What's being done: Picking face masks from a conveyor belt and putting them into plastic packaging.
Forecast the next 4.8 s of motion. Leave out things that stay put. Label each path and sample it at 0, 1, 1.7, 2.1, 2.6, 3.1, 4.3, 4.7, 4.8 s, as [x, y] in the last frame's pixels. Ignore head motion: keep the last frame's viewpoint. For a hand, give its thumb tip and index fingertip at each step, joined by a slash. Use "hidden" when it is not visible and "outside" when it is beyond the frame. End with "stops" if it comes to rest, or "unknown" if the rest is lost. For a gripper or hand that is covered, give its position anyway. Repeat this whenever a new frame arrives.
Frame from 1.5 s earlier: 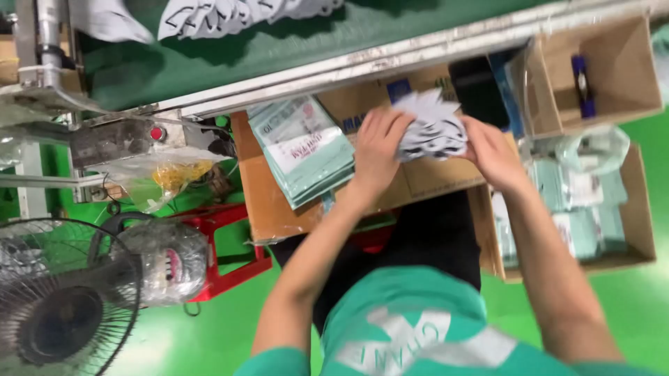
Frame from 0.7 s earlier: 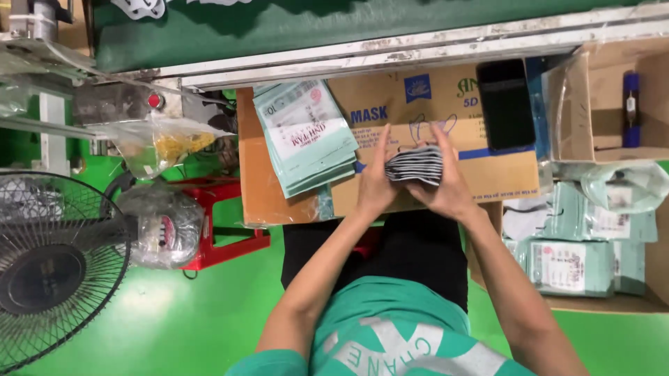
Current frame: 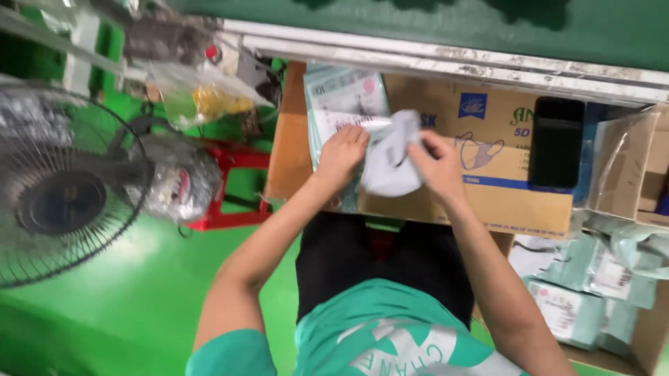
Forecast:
stack of grey face masks: [394, 157] [378, 148] [375, 191] [407, 233] [441, 227] [520, 171] hidden hidden hidden
mint-green plastic mask pouch: [348, 113] [365, 131] [382, 196] [419, 228] [448, 217] [549, 161] hidden hidden hidden
stack of grey face masks: hidden hidden outside outside outside outside [458, 179] [453, 210] [453, 213]
left hand: [361, 150]/[363, 142] [384, 163]/[370, 145] [389, 234]/[395, 221] [374, 195]/[377, 186] [418, 194]/[418, 192] [501, 153]/[511, 114] [445, 173]/[455, 155] [439, 194]/[445, 180] [437, 193]/[443, 177]
right hand: [416, 147]/[416, 136] [411, 154]/[432, 136] [427, 207]/[434, 187] [479, 222]/[502, 208] [487, 193]/[487, 195] [548, 163]/[556, 158] outside unknown

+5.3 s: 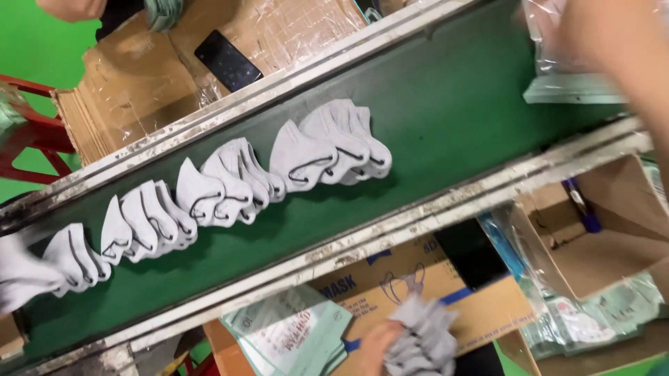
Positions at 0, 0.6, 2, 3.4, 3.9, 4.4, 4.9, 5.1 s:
stack of grey face masks: [421, 336] [400, 289] [337, 317] outside outside outside outside hidden
mint-green plastic mask pouch: [293, 334] [293, 334] [262, 362] outside outside outside outside hidden
stack of grey face masks: [230, 186] [230, 186] [230, 186] [230, 186] [230, 186] [230, 186] [230, 186] [423, 56]
left hand: [402, 343]/[386, 323] [398, 319]/[357, 282] [293, 360]/[287, 359] outside outside outside [460, 169]/[441, 126] [455, 90]/[458, 52]
right hand: [507, 83]/[508, 32] [412, 326]/[425, 257] [339, 322]/[341, 311] outside [427, 356]/[424, 358] [403, 367]/[399, 354] outside/[661, 168] [558, 237]/[544, 208]

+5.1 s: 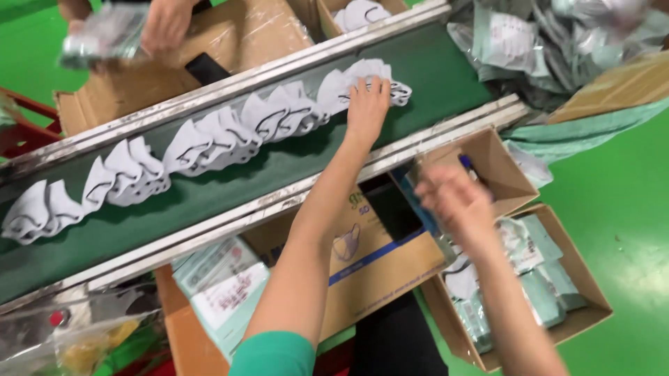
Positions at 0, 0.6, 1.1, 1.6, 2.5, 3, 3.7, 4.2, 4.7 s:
stack of grey face masks: [364, 87] [355, 266] [325, 267] [287, 296] [271, 283] [282, 254] [323, 331] [323, 322] hidden
mint-green plastic mask pouch: [230, 292] [230, 292] [230, 292] [218, 283] [264, 261] [288, 248] [325, 310] [324, 301] hidden
stack of grey face masks: [212, 143] [212, 143] hidden hidden hidden hidden hidden hidden [292, 109]
left hand: [386, 108]/[383, 81] [352, 293]/[320, 236] [338, 285]/[302, 246] [246, 314]/[243, 309] [279, 293]/[263, 275] [341, 327]/[345, 318] [274, 307]/[275, 305] [303, 300]/[301, 295] [301, 144]/[295, 104]
right hand: [445, 188]/[437, 172] [363, 283]/[359, 232] [338, 277]/[336, 237] [304, 270]/[297, 261] [302, 269]/[309, 251] [323, 276]/[318, 273] [349, 256]/[348, 259] [340, 275]/[336, 270] [485, 146]/[470, 141]

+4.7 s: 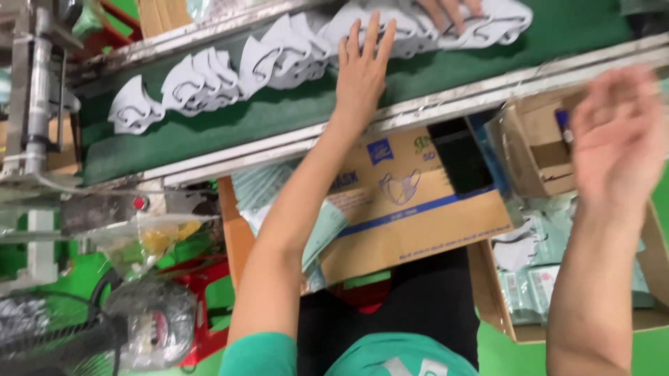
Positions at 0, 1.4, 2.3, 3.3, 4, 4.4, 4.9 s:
stack of grey face masks: [378, 29] [431, 180] [413, 191] [335, 208] [339, 203] [351, 238] [379, 249]
mint-green plastic mask pouch: [303, 225] [303, 225] [279, 214] [308, 193] [340, 202] [349, 230] [371, 241]
left hand: [380, 75]/[386, 23] [405, 183]/[405, 151] [330, 233]/[327, 225] [315, 237]/[292, 226] [383, 261]/[383, 253] [331, 229]/[328, 221] [336, 236]/[335, 229]
right hand: [630, 98]/[607, 89] [438, 198]/[445, 166] [424, 187]/[419, 176] [367, 208]/[369, 200] [380, 215]/[378, 212] [399, 214]/[406, 192] [418, 201]/[416, 200]

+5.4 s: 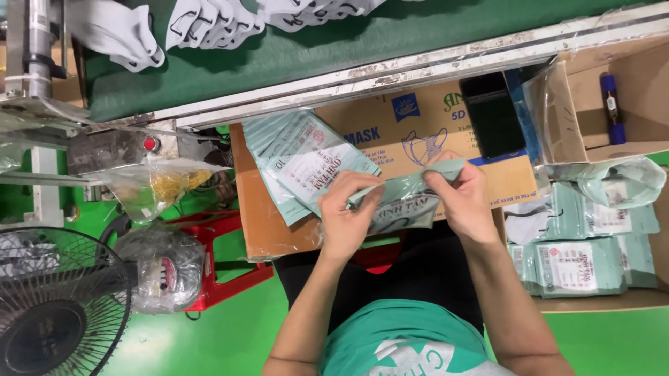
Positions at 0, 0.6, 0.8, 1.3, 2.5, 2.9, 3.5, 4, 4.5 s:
stack of grey face masks: [402, 212] [617, 53] hidden hidden hidden hidden hidden hidden hidden
mint-green plastic mask pouch: [403, 201] [644, 27] hidden hidden hidden hidden hidden hidden hidden
stack of grey face masks: outside outside outside [476, 152] [419, 155] [360, 177] [354, 152] [356, 143] [367, 193]
mint-green plastic mask pouch: [319, 164] [319, 164] [319, 164] [319, 164] [321, 160] [316, 150] [361, 130] [359, 133] [394, 187]
left hand: [378, 191]/[377, 184] [436, 28]/outside outside [450, 181]/[452, 112] [357, 190]/[352, 180] [343, 184]/[342, 170] [344, 180]/[327, 166] [376, 183]/[367, 170] [375, 185]/[371, 166]
right hand: [426, 176]/[428, 177] [620, 87]/[607, 61] [623, 73]/[601, 60] [464, 170]/[468, 125] [453, 163]/[455, 149] [374, 168]/[376, 150] [397, 160]/[401, 154] [404, 171]/[401, 168] [408, 187]/[405, 172]

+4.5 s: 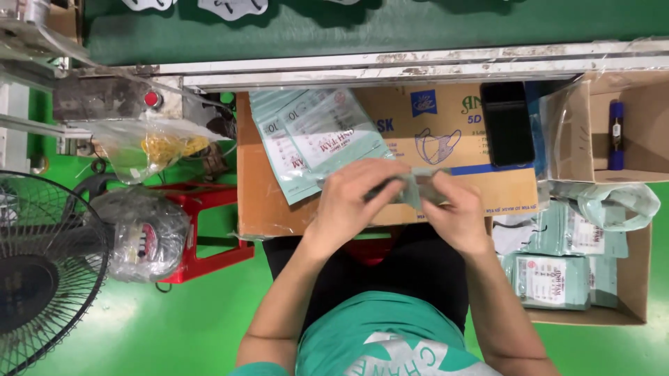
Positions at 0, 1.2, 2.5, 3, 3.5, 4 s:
stack of grey face masks: [392, 188] [531, 116] hidden hidden hidden hidden
mint-green plastic mask pouch: [406, 186] [562, 93] hidden hidden hidden hidden
stack of grey face masks: outside outside [453, 156] [446, 155] [453, 160] [451, 154]
left hand: [398, 181]/[398, 161] [446, 66]/[452, 27] [445, 184]/[437, 114] [444, 192]/[419, 116] [441, 184]/[425, 121] [373, 166]/[376, 154]
right hand: [422, 187]/[423, 173] [549, 141]/[547, 121] [444, 184]/[488, 113] [438, 177]/[485, 115] [430, 189]/[498, 127] [466, 166]/[471, 150]

